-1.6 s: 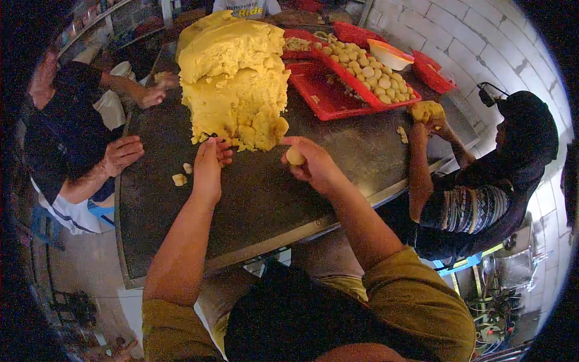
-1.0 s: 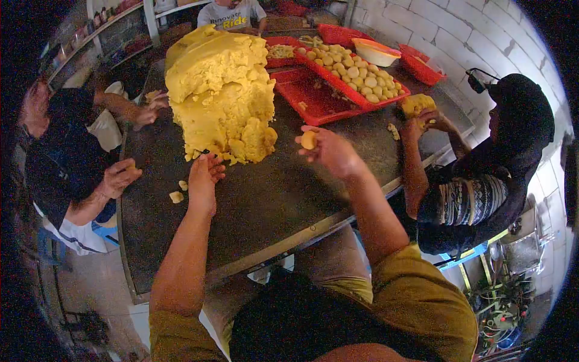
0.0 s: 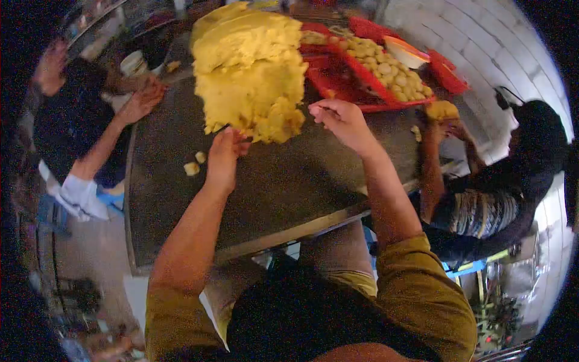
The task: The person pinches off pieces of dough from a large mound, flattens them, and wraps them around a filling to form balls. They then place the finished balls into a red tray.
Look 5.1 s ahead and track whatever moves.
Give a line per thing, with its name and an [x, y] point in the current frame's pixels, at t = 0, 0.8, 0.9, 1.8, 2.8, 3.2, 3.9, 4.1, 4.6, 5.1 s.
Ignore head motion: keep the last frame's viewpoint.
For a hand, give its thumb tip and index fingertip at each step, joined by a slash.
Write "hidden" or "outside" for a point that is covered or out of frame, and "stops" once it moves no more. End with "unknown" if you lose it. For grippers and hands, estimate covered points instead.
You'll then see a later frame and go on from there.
yellow dough piece: hidden hidden hidden [273, 127] [287, 119] hidden hidden hidden [253, 156] [263, 142]
left hand: [228, 129]/[238, 131] [210, 151]/[202, 145] [203, 157]/[198, 154] [202, 152]/[199, 150] [228, 134]/[227, 130] [223, 127]/[223, 124] [212, 121]/[215, 121] stops
right hand: [318, 110]/[316, 104] [294, 131]/[296, 114] [291, 131]/[295, 114] [272, 129]/[265, 117] [285, 98]/[277, 106] [293, 93]/[291, 121] [277, 157]/[265, 153] [275, 158]/[265, 154] [260, 157]/[250, 153] [260, 208]/[251, 207]

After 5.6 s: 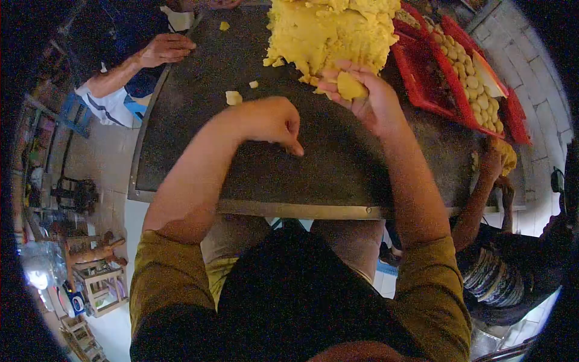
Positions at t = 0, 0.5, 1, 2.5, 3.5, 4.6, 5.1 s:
yellow dough piece: [350, 86] [362, 85] [358, 86] [317, 100] [310, 98] hidden [310, 98]
left hand: [300, 150]/[287, 138] [335, 111]/[313, 94] [341, 119]/[337, 91] [321, 107]/[315, 105] [299, 104]/[304, 93] [307, 120]/[321, 99] [320, 111]/[316, 91]
right hand: [355, 66]/[337, 62] [375, 57]/[354, 73] [370, 58]/[354, 65] [325, 93]/[327, 87] [316, 104]/[317, 90] [312, 114]/[308, 107] [321, 100]/[316, 87]

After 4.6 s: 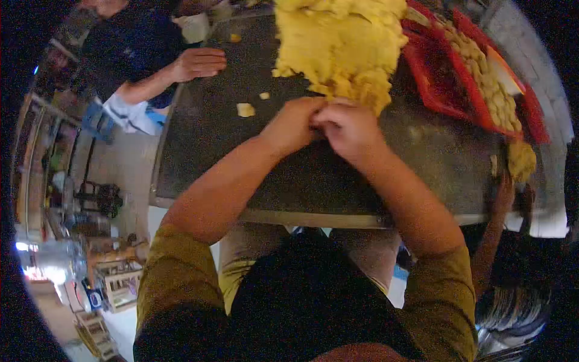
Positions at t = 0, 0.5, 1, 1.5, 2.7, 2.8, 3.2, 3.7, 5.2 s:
yellow dough piece: hidden [315, 109] [312, 106] [309, 119] [313, 107] [314, 106] [310, 108] hidden [321, 114]
left hand: [317, 130]/[330, 109] [327, 122]/[323, 101] [319, 112]/[316, 98] [322, 122]/[318, 109] [326, 127]/[327, 111] [333, 123]/[326, 105] [325, 117]/[321, 108] [329, 116]/[326, 108] [312, 84]/[318, 92]
right hand: [319, 125]/[314, 119] [327, 111]/[320, 98] [325, 112]/[321, 100] [325, 119]/[318, 113] [322, 117]/[324, 111] [331, 102]/[336, 97] [305, 126]/[314, 111] [316, 117]/[320, 114] [317, 118]/[316, 114]

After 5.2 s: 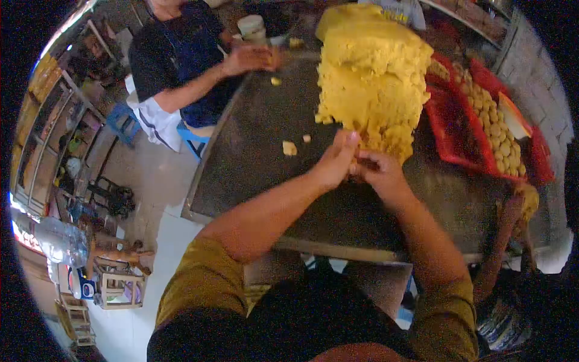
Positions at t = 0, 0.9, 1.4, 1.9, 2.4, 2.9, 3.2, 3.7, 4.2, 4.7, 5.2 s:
yellow dough piece: [356, 161] [357, 152] [382, 147] [365, 169] [364, 169] [377, 162] [385, 157] [377, 157] [384, 167] [390, 157] [375, 151]
left hand: [354, 135]/[355, 141] [354, 136]/[364, 147] [376, 168]/[373, 158] [344, 129]/[341, 121] [342, 130]/[343, 128] stops
right hand: [354, 164]/[352, 160] [366, 152]/[366, 142] [380, 138]/[382, 130] [373, 177]/[375, 170] [368, 176]/[371, 169] [361, 173]/[358, 162] [404, 128]/[379, 148] [387, 134]/[365, 146] [387, 135]/[374, 164] [404, 126]/[382, 148] [367, 151]/[364, 149]

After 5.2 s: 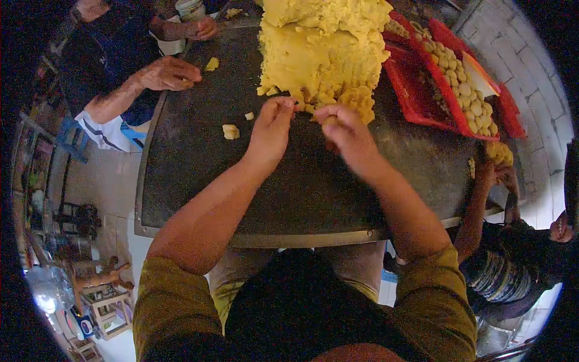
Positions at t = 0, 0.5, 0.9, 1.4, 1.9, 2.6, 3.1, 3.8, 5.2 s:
yellow dough piece: [331, 122] [331, 137] [330, 147] hidden hidden hidden hidden hidden hidden
yellow dough piece: hidden hidden hidden hidden hidden hidden [373, 91] hidden [346, 105]
small pale filling piece: [249, 116] [249, 116] [249, 116] [249, 116] hidden hidden [304, 93] hidden hidden
left hand: [288, 101]/[293, 102] [291, 102]/[296, 103] [285, 102]/[292, 102] [287, 102]/[293, 103] [290, 99]/[286, 91] [254, 120]/[252, 116] [300, 97]/[306, 88] [305, 148]/[297, 137] [325, 148]/[325, 122]
right hand: [322, 124]/[318, 121] [317, 169]/[308, 131] [329, 161]/[326, 138] [467, 107]/[471, 100] [402, 87]/[402, 76] [352, 95]/[350, 89] [376, 77]/[369, 70] [366, 71]/[357, 99] [340, 83]/[347, 95]

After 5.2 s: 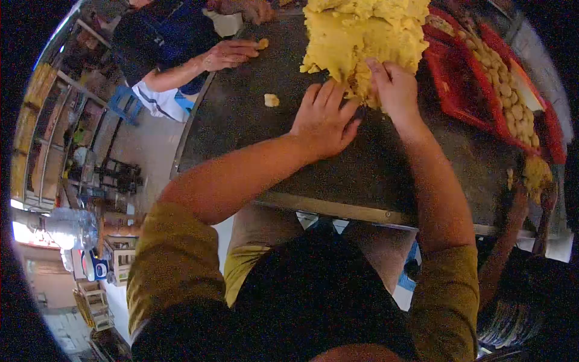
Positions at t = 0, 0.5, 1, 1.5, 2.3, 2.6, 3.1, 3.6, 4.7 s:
yellow dough piece: [375, 83] [339, 120] [338, 122] [337, 123] [335, 101] [334, 99] [336, 101] [339, 102] [332, 101]
left hand: [353, 121]/[354, 96] [316, 70]/[317, 62] [335, 84]/[334, 81] [340, 100]/[330, 100] [340, 106]/[339, 105] [334, 103]/[332, 97] [334, 111]/[332, 105] [339, 111]/[341, 95] [343, 112]/[339, 95]
right hand: [369, 61]/[378, 75] [316, 130]/[331, 112] [318, 157]/[326, 149] [319, 125]/[324, 119] [340, 95]/[343, 86] [333, 108]/[336, 96] [337, 107]/[333, 91] [345, 105]/[342, 92] [339, 107]/[335, 91]

